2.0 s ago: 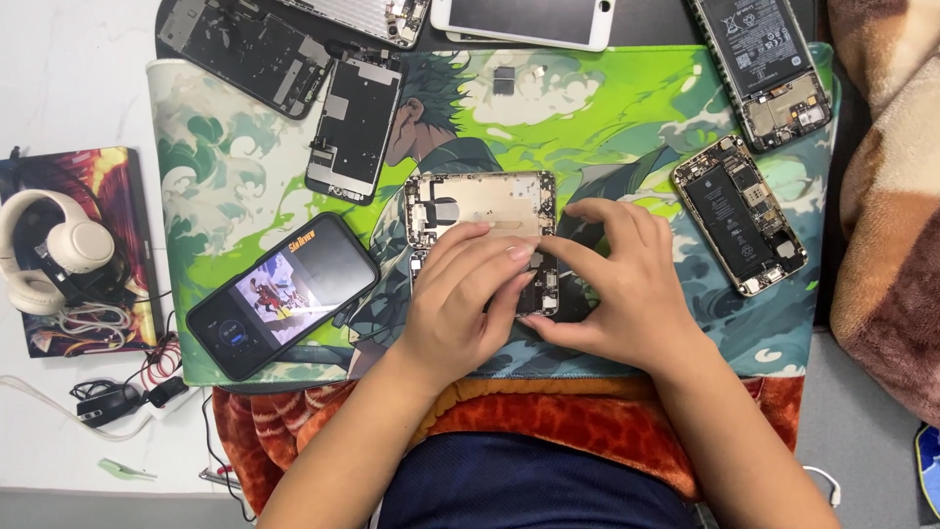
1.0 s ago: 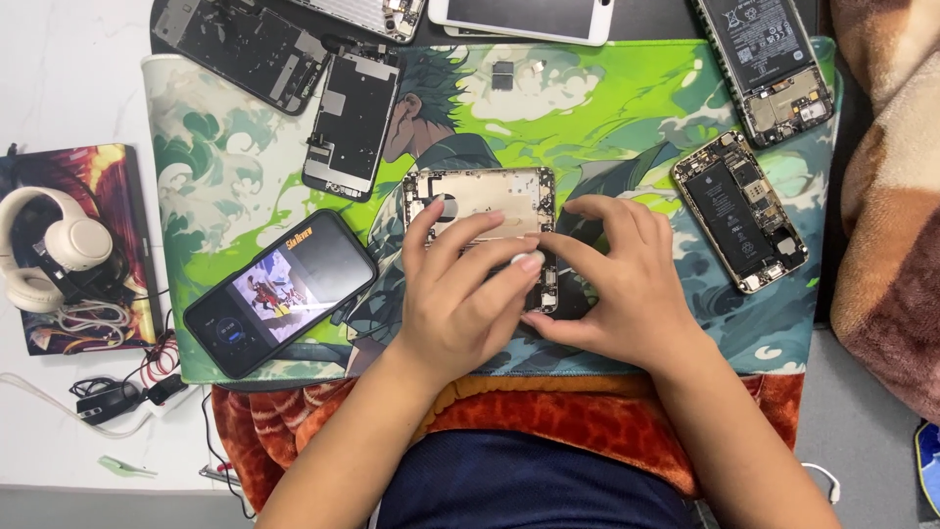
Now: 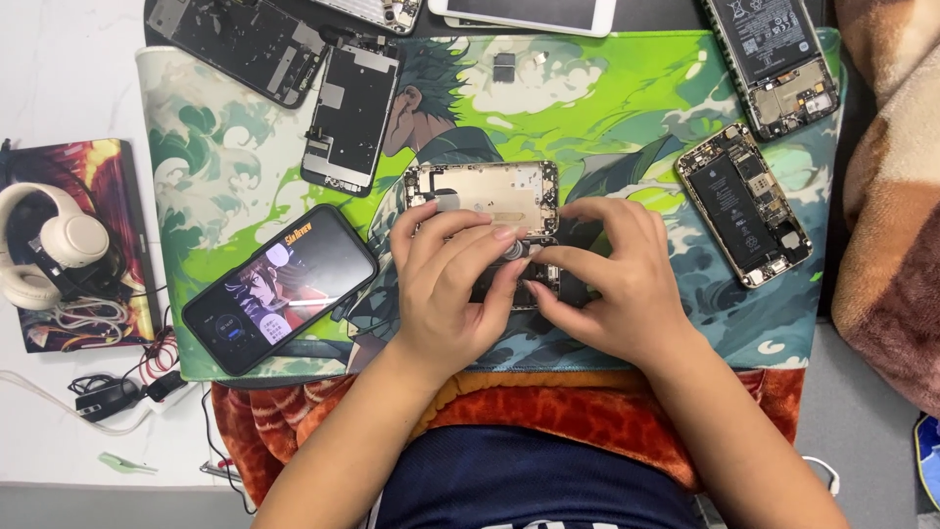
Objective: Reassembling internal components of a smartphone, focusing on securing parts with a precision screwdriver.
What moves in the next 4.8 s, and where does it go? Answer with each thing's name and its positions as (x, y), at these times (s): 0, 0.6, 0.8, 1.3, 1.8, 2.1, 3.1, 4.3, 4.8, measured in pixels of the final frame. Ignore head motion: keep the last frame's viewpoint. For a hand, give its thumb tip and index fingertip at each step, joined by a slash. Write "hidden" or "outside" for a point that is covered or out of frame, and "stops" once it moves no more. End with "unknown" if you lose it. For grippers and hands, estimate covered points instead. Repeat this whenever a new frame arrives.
left hand: (523, 259)/(516, 233) (525, 260)/(518, 234) (531, 276)/(542, 264) (523, 269)/(515, 251) (520, 263)/(514, 241) (520, 264)/(518, 244) (514, 262)/(507, 240) (519, 257)/(510, 244) (517, 263)/(525, 253)
right hand: (533, 279)/(539, 257) (534, 277)/(539, 256) (536, 277)/(541, 256) (536, 274)/(541, 255) (540, 255)/(533, 254) (538, 251)/(537, 256) (534, 250)/(534, 255) (526, 295)/(550, 237) (530, 294)/(549, 237)

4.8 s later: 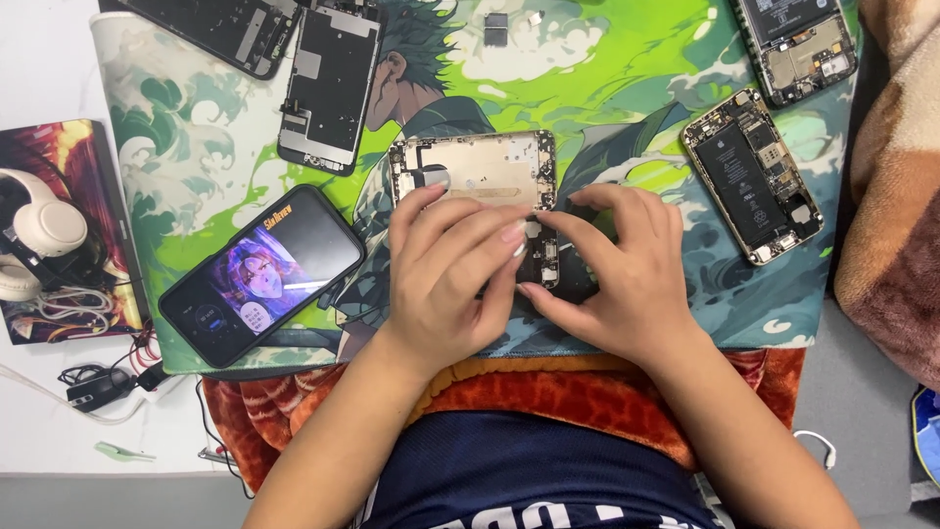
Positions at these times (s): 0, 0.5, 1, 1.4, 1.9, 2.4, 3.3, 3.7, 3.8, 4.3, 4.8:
silver precision screwdriver: (519, 247) (511, 239) (527, 252) (535, 252) (545, 263) (544, 270) (520, 249) (524, 251) (526, 250) (507, 246) (414, 218)
left hand: (511, 246)/(519, 236) (514, 243)/(504, 231) (534, 253)/(526, 240) (537, 251)/(535, 242) (525, 264)/(551, 263) (521, 299)/(555, 281) (528, 253)/(512, 237) (526, 255)/(522, 242) (527, 255)/(527, 244) (515, 248)/(502, 233) (438, 233)/(367, 200)
right hand: (526, 277)/(546, 216) (525, 279)/(543, 218) (532, 274)/(542, 227) (528, 274)/(537, 231) (528, 270)/(534, 227) (535, 273)/(539, 233) (539, 255)/(546, 248) (551, 242)/(553, 248) (555, 241)/(551, 248) (558, 235)/(559, 238) (484, 172)/(493, 178)

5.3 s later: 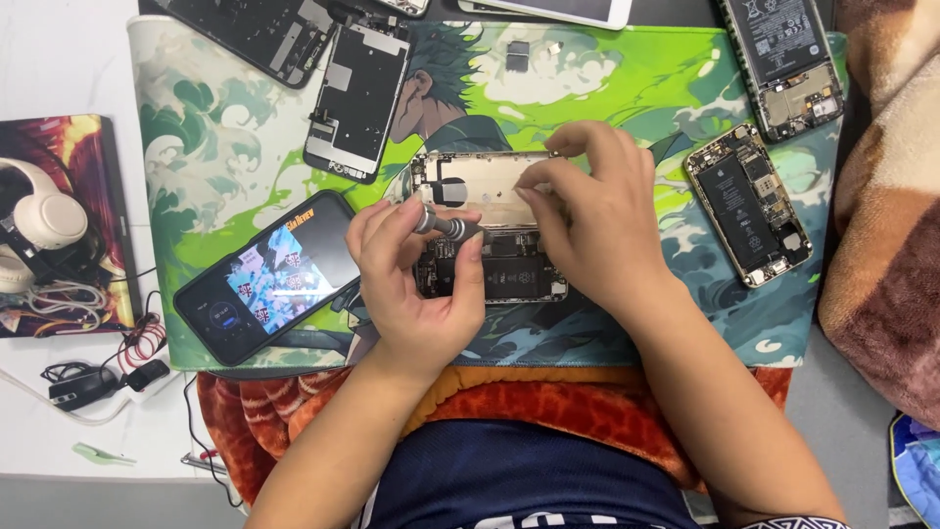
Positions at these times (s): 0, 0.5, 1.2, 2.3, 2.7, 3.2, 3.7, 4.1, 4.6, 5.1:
silver precision screwdriver: (449, 226) (518, 258) (533, 247) (563, 258) (554, 249) (558, 269) (566, 254) (559, 285) (558, 263) (573, 283)
left hand: (468, 242)/(414, 207) (534, 262)/(514, 242) (537, 250)/(531, 236) (569, 264)/(567, 255) (572, 257)/(553, 247) (556, 259)/(562, 257) (567, 251)/(567, 245) (564, 287)/(563, 275) (565, 272)/(563, 249) (537, 306)/(584, 288)
right hand: (527, 186)/(530, 188) (562, 272)/(570, 224) (542, 297)/(562, 224) (548, 291)/(563, 226) (545, 294)/(563, 228) (544, 293)/(565, 227) (546, 291)/(566, 228) (547, 294)/(564, 225) (544, 293)/(561, 229) (551, 289)/(562, 229)

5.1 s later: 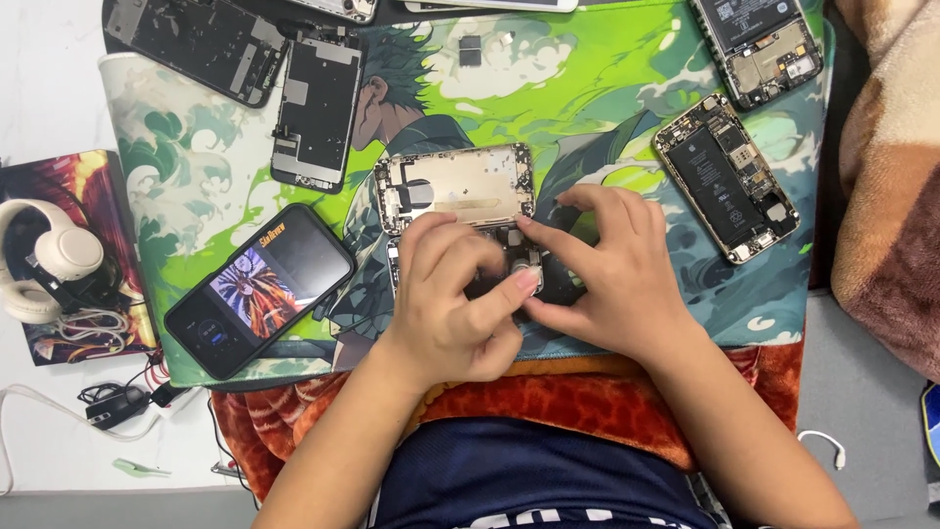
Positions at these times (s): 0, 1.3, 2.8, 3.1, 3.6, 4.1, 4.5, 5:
silver precision screwdriver: (526, 275) (497, 270) (389, 238) (397, 242) (516, 279) (523, 287) (525, 298) (527, 322)
left hand: (497, 300)/(532, 279) (510, 273)/(487, 262) (408, 241)/(341, 229) (424, 246)/(360, 223) (524, 284)/(528, 262) (527, 294)/(537, 269) (525, 313)/(541, 303) (523, 341)/(545, 338)
right hand: (521, 281)/(523, 220) (517, 275)/(526, 243) (455, 242)/(450, 178) (520, 213)/(521, 216) (518, 291)/(529, 216) (520, 290)/(527, 218) (519, 295)/(525, 220) (521, 300)/(527, 220)

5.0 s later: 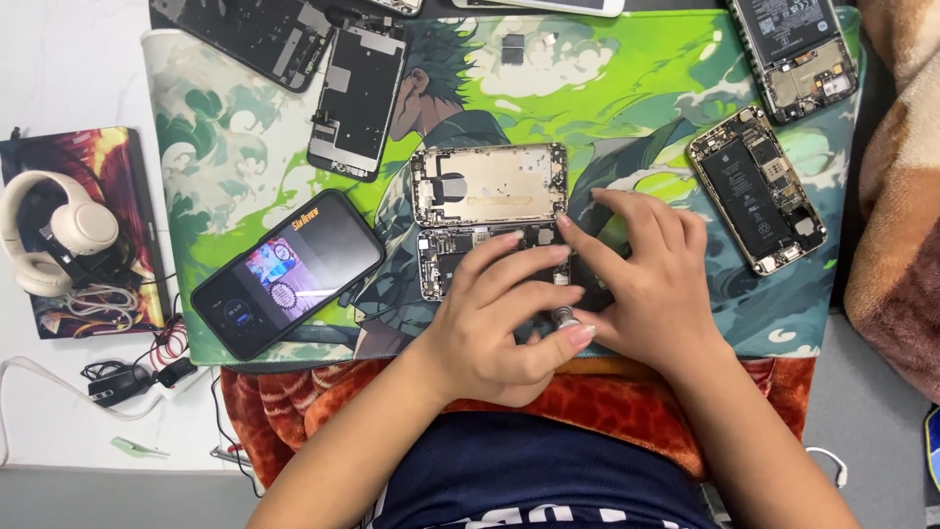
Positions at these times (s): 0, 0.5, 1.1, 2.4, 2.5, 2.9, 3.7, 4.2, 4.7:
silver precision screwdriver: (564, 319) (562, 308) (529, 276) (491, 243) (525, 248) (558, 247) (578, 263) (574, 254) (569, 278)
left hand: (558, 337)/(583, 335) (552, 338)/(585, 326) (538, 287)/(516, 270) (503, 254)/(475, 222) (533, 258)/(518, 236) (559, 253)/(561, 234) (548, 288)/(594, 270) (561, 276)/(588, 260) (558, 273)/(573, 263)
right hand: (552, 298)/(561, 220) (555, 295)/(561, 220) (552, 284)/(555, 275) (554, 259)/(565, 210) (548, 288)/(564, 213) (551, 278)/(560, 214) (559, 282)/(566, 214) (553, 284)/(566, 216) (557, 274)/(569, 225)

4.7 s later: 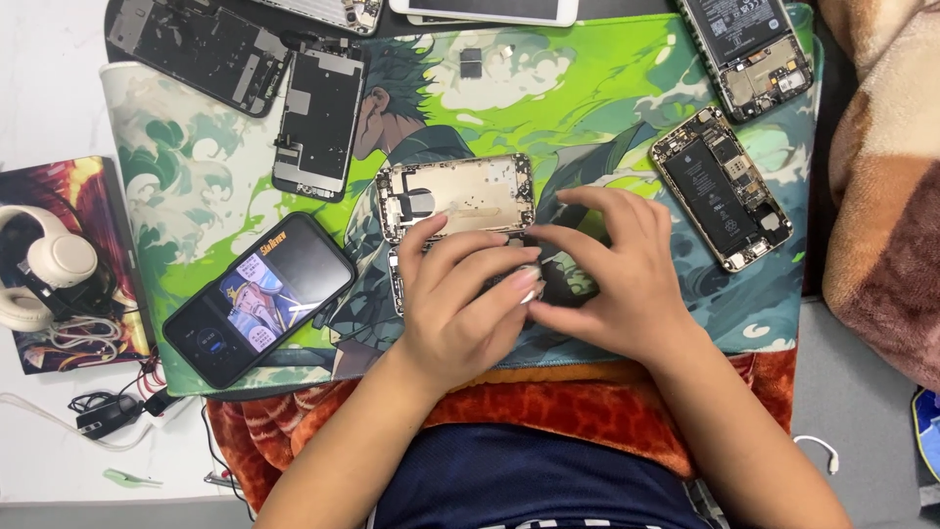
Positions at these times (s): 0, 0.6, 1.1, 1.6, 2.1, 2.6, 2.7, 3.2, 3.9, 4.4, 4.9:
silver precision screwdriver: (529, 292) (436, 260) (395, 258) (516, 271) (536, 285) (542, 281) (540, 279) (540, 285) (543, 294) (448, 270) (400, 241)
left hand: (520, 287)/(531, 278) (450, 265)/(389, 261) (418, 259)/(355, 258) (523, 273)/(513, 259) (529, 279)/(535, 271) (519, 290)/(551, 287) (517, 303)/(550, 289) (509, 301)/(557, 298) (534, 287)/(544, 278) (479, 270)/(443, 244) (419, 249)/(346, 225)
right hand: (525, 285)/(533, 236) (485, 214)/(498, 219) (470, 205)/(478, 205) (523, 303)/(528, 222) (526, 292)/(530, 222) (533, 289)/(530, 224) (532, 288)/(530, 223) (529, 290)/(529, 223) (527, 297)/(531, 228) (525, 262)/(531, 263) (473, 206)/(478, 205)

